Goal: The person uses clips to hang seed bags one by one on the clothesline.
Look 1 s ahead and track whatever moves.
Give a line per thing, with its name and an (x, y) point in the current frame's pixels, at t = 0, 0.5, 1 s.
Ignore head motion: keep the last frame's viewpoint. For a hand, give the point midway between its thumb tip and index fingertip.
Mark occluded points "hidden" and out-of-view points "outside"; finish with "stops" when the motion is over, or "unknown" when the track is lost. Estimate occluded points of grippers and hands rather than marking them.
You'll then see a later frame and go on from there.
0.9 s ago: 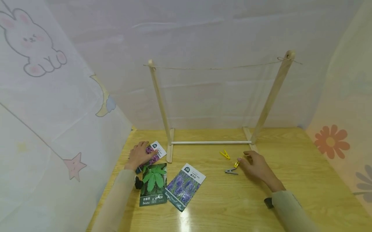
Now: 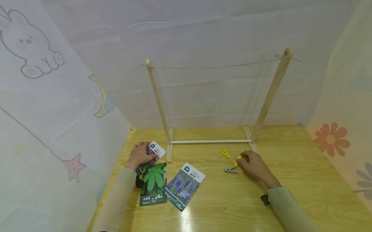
left hand: (156, 149) (155, 149) (149, 144)

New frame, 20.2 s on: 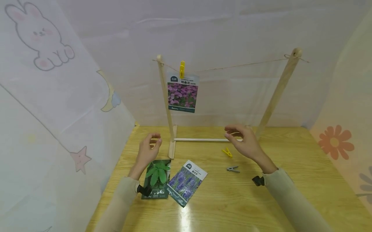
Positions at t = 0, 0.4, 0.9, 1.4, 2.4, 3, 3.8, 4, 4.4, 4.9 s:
left hand: (164, 138) (162, 143) (161, 150) (158, 156) (153, 170) (154, 173) (154, 174) (154, 174) (154, 174) (152, 171)
right hand: (229, 132) (232, 139) (234, 147) (237, 153) (239, 163) (240, 169) (241, 172) (241, 171) (240, 173) (240, 169)

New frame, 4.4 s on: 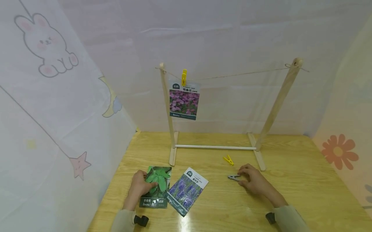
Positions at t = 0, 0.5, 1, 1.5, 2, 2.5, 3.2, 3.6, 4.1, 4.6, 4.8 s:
green leaf seed packet: (156, 187) (156, 187) (156, 188) (156, 188) (155, 187) (154, 185) (154, 180) (158, 176) (161, 172) (167, 166) (170, 164)
gray-blue clothespin: (234, 177) (234, 174) (234, 175) (233, 176) (234, 175) (234, 173) (237, 170) (239, 167) (239, 160) (240, 155) (241, 153)
left hand: (154, 181) (152, 177) (152, 176) (152, 177) (151, 176) (149, 174) (149, 168) (152, 165) (155, 161) (160, 156) (163, 154)
right hand: (242, 181) (242, 177) (240, 175) (240, 176) (240, 175) (241, 174) (244, 169) (245, 167) (247, 160) (249, 154) (249, 152)

